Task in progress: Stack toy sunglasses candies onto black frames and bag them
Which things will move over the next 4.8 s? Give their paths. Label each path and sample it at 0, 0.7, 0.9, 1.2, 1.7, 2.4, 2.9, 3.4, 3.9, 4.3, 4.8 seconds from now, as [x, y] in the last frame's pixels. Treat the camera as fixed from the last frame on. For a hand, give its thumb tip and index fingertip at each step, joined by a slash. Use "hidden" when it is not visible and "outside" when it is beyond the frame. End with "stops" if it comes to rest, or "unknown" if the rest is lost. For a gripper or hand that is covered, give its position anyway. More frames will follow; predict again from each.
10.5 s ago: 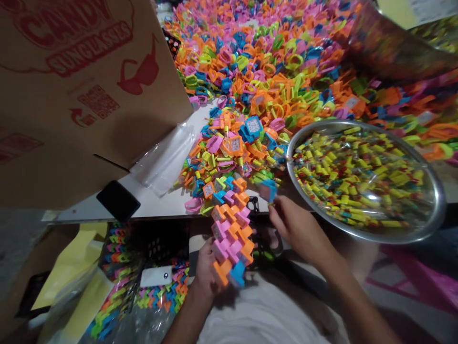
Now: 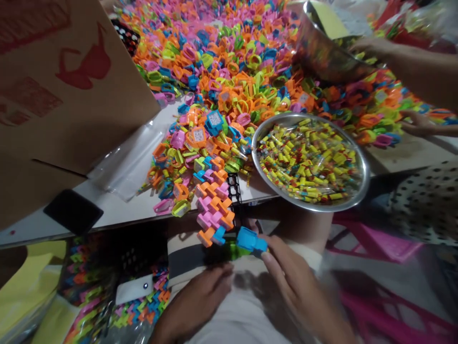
blue toy candy: [250, 241] [233, 299] [231, 305] [229, 306] [229, 301] [236, 302] [239, 295] [239, 302] [240, 299] [242, 304] [244, 311]
left hand: [223, 279]/[226, 264] [230, 324]/[233, 298] [229, 328]/[232, 303] [229, 325]/[230, 304] [230, 313]/[233, 298] [236, 309]/[243, 295] [221, 318]/[236, 296] [226, 310]/[240, 299] [232, 298]/[238, 295] [219, 323]/[235, 293] [216, 339]/[241, 304]
right hand: [264, 257]/[254, 236] [253, 316]/[240, 307] [245, 319]/[233, 315] [239, 317]/[228, 315] [234, 309]/[230, 312] [237, 308]/[240, 308] [247, 305]/[235, 300] [247, 305]/[244, 310] [246, 292]/[243, 291] [257, 311]/[251, 309] [264, 327]/[257, 334]

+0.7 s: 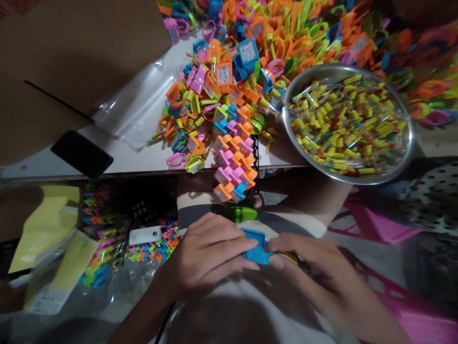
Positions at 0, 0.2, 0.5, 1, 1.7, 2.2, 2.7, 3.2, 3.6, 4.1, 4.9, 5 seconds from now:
blue toy candy: [255, 247] [253, 252] [250, 252] [250, 248] [253, 251] [258, 245] [257, 251] [257, 249] [262, 252] [263, 258] [260, 261] [260, 260]
left hand: [250, 266]/[256, 246] [249, 269]/[254, 250] [248, 267]/[252, 250] [250, 258]/[254, 246] [253, 256]/[261, 246] [241, 261]/[255, 246] [242, 256]/[257, 249] [251, 247]/[255, 246] [240, 264]/[256, 242] [236, 276]/[260, 252] [241, 285]/[253, 266] [242, 284]/[254, 265]
right hand: [275, 262]/[262, 254] [267, 263]/[256, 259] [261, 261]/[250, 259] [256, 255]/[250, 257] [256, 255]/[255, 256] [265, 254]/[253, 249] [267, 254]/[262, 258] [264, 243]/[259, 243] [276, 259]/[270, 258] [282, 272]/[278, 277] [280, 279]/[268, 279] [279, 274]/[266, 273]

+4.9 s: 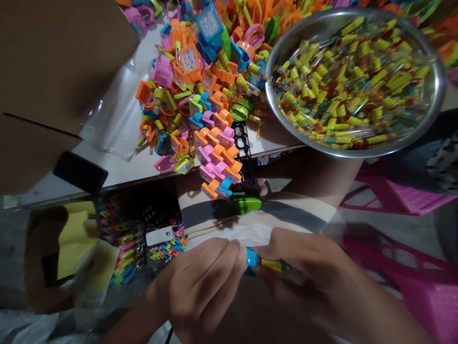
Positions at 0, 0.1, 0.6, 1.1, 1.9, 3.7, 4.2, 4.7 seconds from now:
black frame stacked with colorful toy candies: [216, 147] [216, 147] [216, 147] [216, 147] [218, 149] [239, 151] [234, 160] [225, 174]
blue toy candy: [251, 259] [249, 259] [250, 260] [251, 243] [246, 188] [291, 170] [273, 190] [248, 212]
left hand: [233, 285]/[243, 265] [232, 285]/[243, 265] [231, 278]/[244, 255] [236, 234]/[243, 231] [218, 183]/[221, 184] unknown
right hand: [273, 276]/[258, 279] [270, 272]/[254, 273] [265, 269]/[275, 293] [275, 239]/[257, 231] [240, 195]/[244, 191] [260, 198]/[256, 199] [256, 208]/[252, 208] [258, 135]/[263, 132]

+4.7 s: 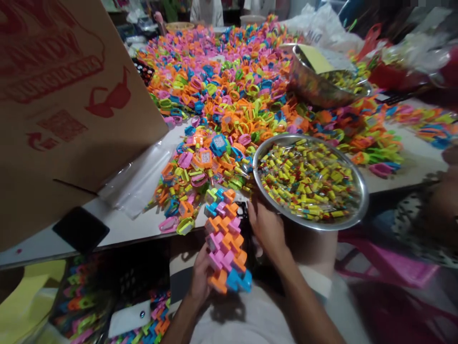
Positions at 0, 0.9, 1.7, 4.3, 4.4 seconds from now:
black frame stacked with colorful toy candies: [225, 241] hidden [223, 268] [222, 271] hidden
blue toy candy: [245, 282] hidden [249, 318] [251, 317] hidden
orange toy candy: hidden [264, 227] [247, 216] [228, 220] hidden
right hand: [251, 203]/[255, 199] [244, 224]/[246, 227] [233, 219]/[236, 226] [236, 230]/[230, 228] [235, 212]/[237, 209]

